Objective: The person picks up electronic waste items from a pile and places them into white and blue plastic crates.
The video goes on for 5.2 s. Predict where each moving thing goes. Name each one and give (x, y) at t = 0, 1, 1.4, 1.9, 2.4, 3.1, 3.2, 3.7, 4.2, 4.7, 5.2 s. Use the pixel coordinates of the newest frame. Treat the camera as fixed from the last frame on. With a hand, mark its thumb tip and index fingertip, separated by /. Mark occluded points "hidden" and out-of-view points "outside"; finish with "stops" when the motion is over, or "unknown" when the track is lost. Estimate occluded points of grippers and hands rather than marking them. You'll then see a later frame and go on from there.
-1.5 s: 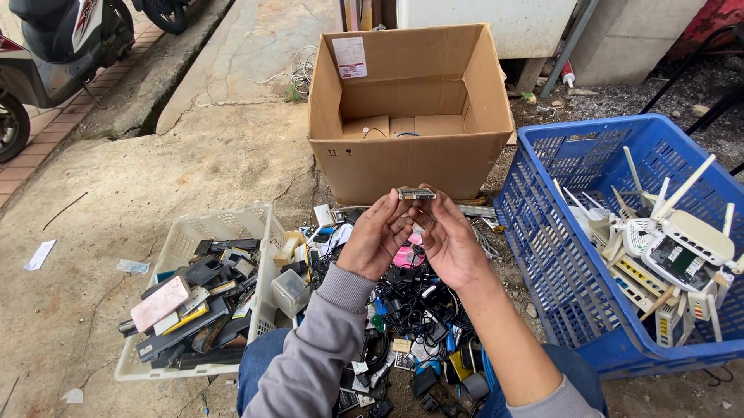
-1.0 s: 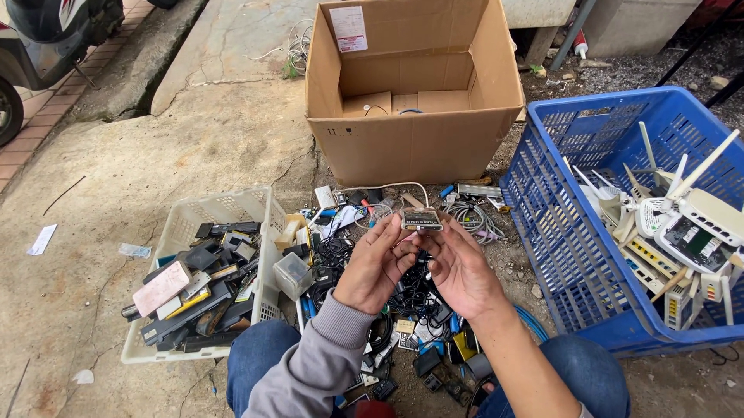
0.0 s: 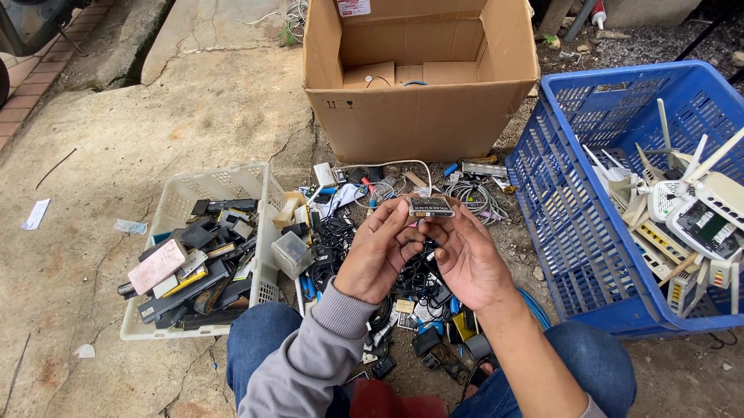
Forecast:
black and silver Samsung phone battery: (430, 206) (418, 194) (423, 192) (419, 203) (422, 206) (423, 205) (423, 205) (424, 204) (425, 207) (428, 207) (425, 223)
left hand: (401, 207)/(415, 201) (403, 206)/(389, 197) (392, 204)/(392, 193) (388, 210)/(392, 196) (392, 210)/(397, 197) (391, 209)/(396, 197) (391, 209)/(396, 197) (392, 212)/(398, 197) (400, 212)/(399, 199) (394, 210)/(399, 191) (400, 240)/(392, 210)
right hand: (456, 211)/(439, 200) (449, 215)/(438, 195) (452, 211)/(444, 199) (448, 219)/(443, 213) (450, 224)/(446, 217) (451, 223)/(447, 217) (451, 222)/(447, 216) (450, 222)/(448, 208) (449, 214)/(449, 205) (464, 219)/(460, 199) (457, 236)/(453, 216)

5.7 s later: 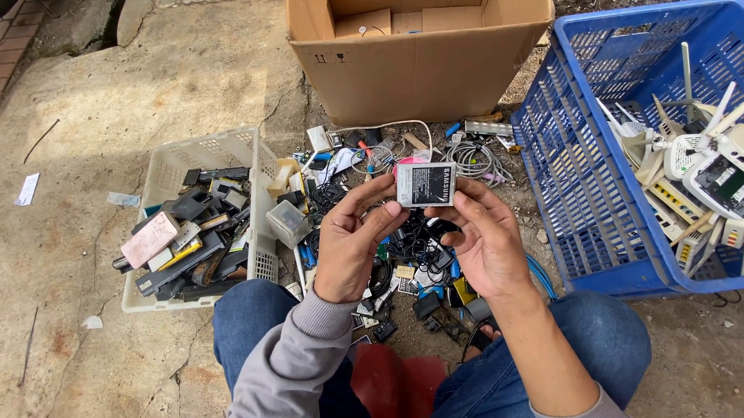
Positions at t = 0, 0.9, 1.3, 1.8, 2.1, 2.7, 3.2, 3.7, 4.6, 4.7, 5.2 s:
black and silver Samsung phone battery: (425, 185) (420, 187) (422, 185) (327, 191) (220, 226) (191, 215) (197, 192) stops
left hand: (399, 206)/(390, 174) (388, 204)/(388, 181) (392, 203)/(390, 180) (294, 216)/(289, 195) (182, 251)/(181, 236) (136, 280)/(152, 269) (190, 260)/(199, 258) (221, 240)/(232, 236) (370, 265)/(369, 265) (379, 272)/(380, 273) (388, 274)/(387, 276)
right hand: (459, 197)/(449, 182) (455, 199)/(445, 184) (456, 198)/(447, 183) (355, 200)/(349, 185) (240, 230)/(239, 218) (198, 223)/(198, 225) (215, 230)/(215, 231) (303, 262)/(302, 265) (412, 258)/(410, 258) (417, 260)/(414, 262) (418, 265)/(416, 268)

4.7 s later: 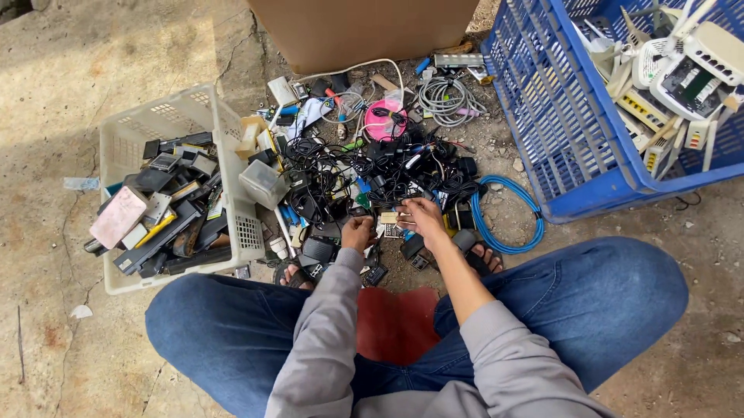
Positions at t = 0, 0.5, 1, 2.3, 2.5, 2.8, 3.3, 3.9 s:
black and silver Samsung phone battery: (392, 230) (390, 224) (391, 221) (389, 219) (391, 193) (390, 107) outside (387, 20)
left hand: (370, 218)/(371, 219) (379, 218)/(379, 220) (377, 214)/(378, 216) (390, 220)/(385, 222) (381, 201)/(382, 195) (371, 124)/(374, 108) (345, 14)/outside (352, 59)/(354, 33)
right hand: (407, 199)/(404, 202) (408, 206)/(406, 209) (430, 209)/(427, 211) (406, 216)/(404, 218) (404, 198)/(405, 189) (407, 117)/(408, 113) outside (428, 50)/(423, 32)

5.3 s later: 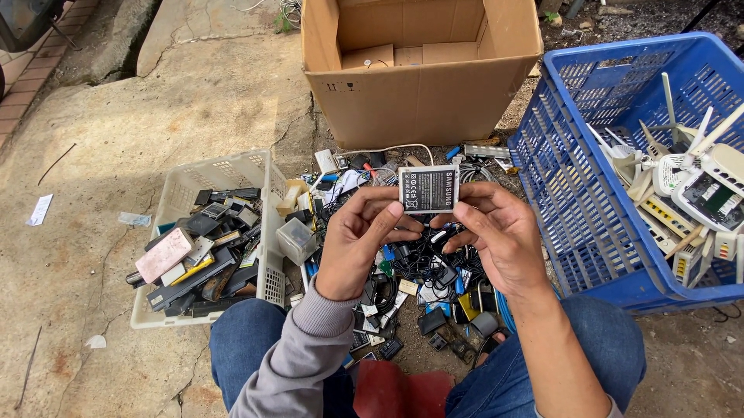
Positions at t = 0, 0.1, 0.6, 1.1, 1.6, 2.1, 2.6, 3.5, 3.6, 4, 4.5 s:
left hand: (399, 206)/(403, 193) (399, 208)/(403, 192) (399, 207)/(403, 191) (411, 206)/(398, 177) (440, 213)/(419, 174) (430, 213)/(421, 175) (430, 213)/(416, 171) (433, 213)/(418, 170) (432, 213)/(417, 170) (431, 214)/(418, 171) (428, 206)/(430, 177)
right hand: (460, 208)/(456, 195) (460, 208)/(457, 195) (459, 207)/(456, 194) (456, 209)/(455, 191) (460, 206)/(458, 186) (438, 207)/(442, 174) (441, 207)/(441, 176) (444, 208)/(439, 177) (443, 208)/(438, 177) (443, 208)/(443, 177) (447, 201)/(460, 172)

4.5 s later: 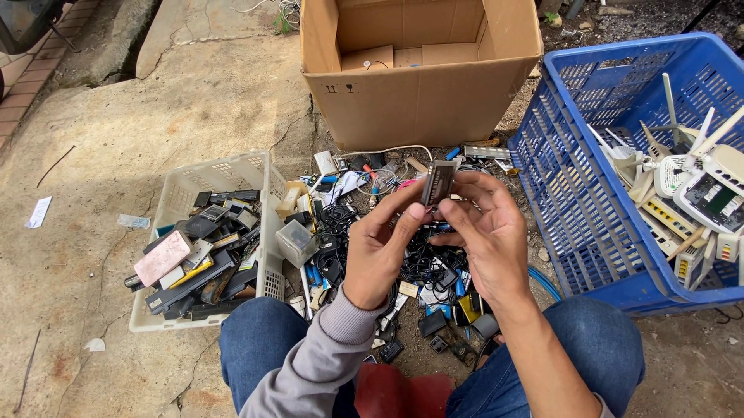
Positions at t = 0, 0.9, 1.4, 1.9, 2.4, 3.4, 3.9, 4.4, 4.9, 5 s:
black and silver Samsung phone battery: (438, 185) (427, 189) (430, 195) (411, 210) (320, 219) (207, 293) stops
left hand: (426, 208)/(427, 179) (397, 206)/(397, 180) (399, 211)/(399, 185) (381, 228)/(382, 202) (290, 236)/(288, 217) (209, 302)/(203, 296) (284, 266)/(285, 261) (405, 261)/(406, 257) (399, 251)/(403, 249) (382, 243)/(384, 240)
right hand: (445, 203)/(458, 174) (459, 202)/(460, 182) (460, 207)/(460, 188) (440, 219)/(439, 202) (348, 220)/(348, 210) (222, 295)/(221, 290) (313, 262)/(311, 264) (432, 259)/(428, 259) (415, 230)/(411, 230) (387, 217)/(385, 218)

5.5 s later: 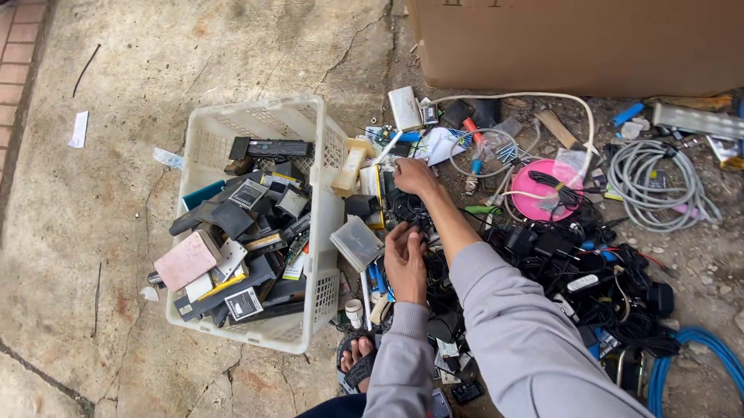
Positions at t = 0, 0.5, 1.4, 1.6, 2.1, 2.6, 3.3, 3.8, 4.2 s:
white and green router with two antennas: hidden hidden (578, 264) outside outside outside outside outside outside
left hand: (414, 235)/(407, 224) (416, 238)/(406, 230) (459, 277)/(489, 265) (595, 361)/(585, 279) outside/(616, 325) outside/(540, 378) outside outside outside
right hand: (396, 168)/(396, 162) (384, 177)/(402, 182) (647, 307)/(654, 252) outside outside outside outside outside outside

